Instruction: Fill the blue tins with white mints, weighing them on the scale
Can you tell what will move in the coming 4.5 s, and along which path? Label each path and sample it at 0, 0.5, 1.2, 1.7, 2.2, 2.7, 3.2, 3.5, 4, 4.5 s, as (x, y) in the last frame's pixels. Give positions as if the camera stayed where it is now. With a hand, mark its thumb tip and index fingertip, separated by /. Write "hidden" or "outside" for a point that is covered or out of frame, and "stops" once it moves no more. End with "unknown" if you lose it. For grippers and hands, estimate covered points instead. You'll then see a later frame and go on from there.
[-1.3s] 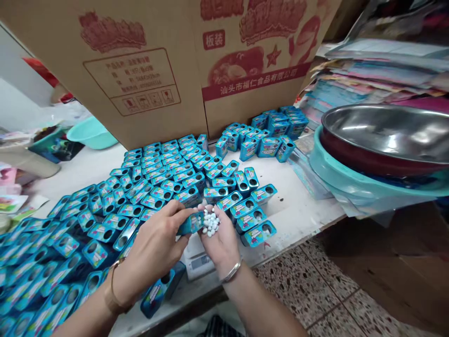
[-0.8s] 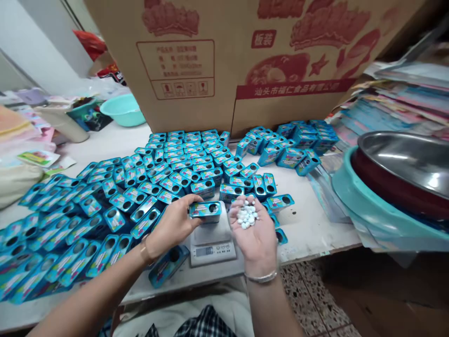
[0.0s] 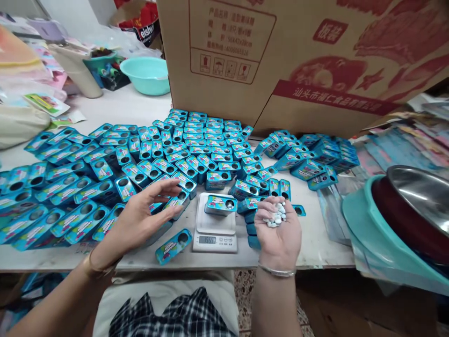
blue mint tin: (220, 205) (220, 205) (225, 202) (237, 200) (220, 205) stops
handful of white mints: (276, 214) (273, 209) (254, 218) (247, 214) (278, 221) (281, 220) (276, 219) (269, 216) (251, 203) (252, 199)
left hand: (181, 208)/(179, 182) (195, 216)/(197, 192) (218, 209)/(226, 199) (227, 204)/(238, 197) (217, 211)/(219, 196) (188, 200)/(181, 174) (203, 212)/(202, 184) (217, 214)/(221, 189) (246, 211)/(251, 206) (243, 201)/(246, 203)
right hand: (283, 202)/(284, 203) (277, 195)/(279, 198) (263, 206)/(263, 204) (254, 202)/(255, 201) (288, 211)/(291, 210) (289, 209)/(292, 207) (284, 205)/(286, 206) (276, 201)/(278, 203) (260, 189)/(258, 191) (259, 185)/(259, 186)

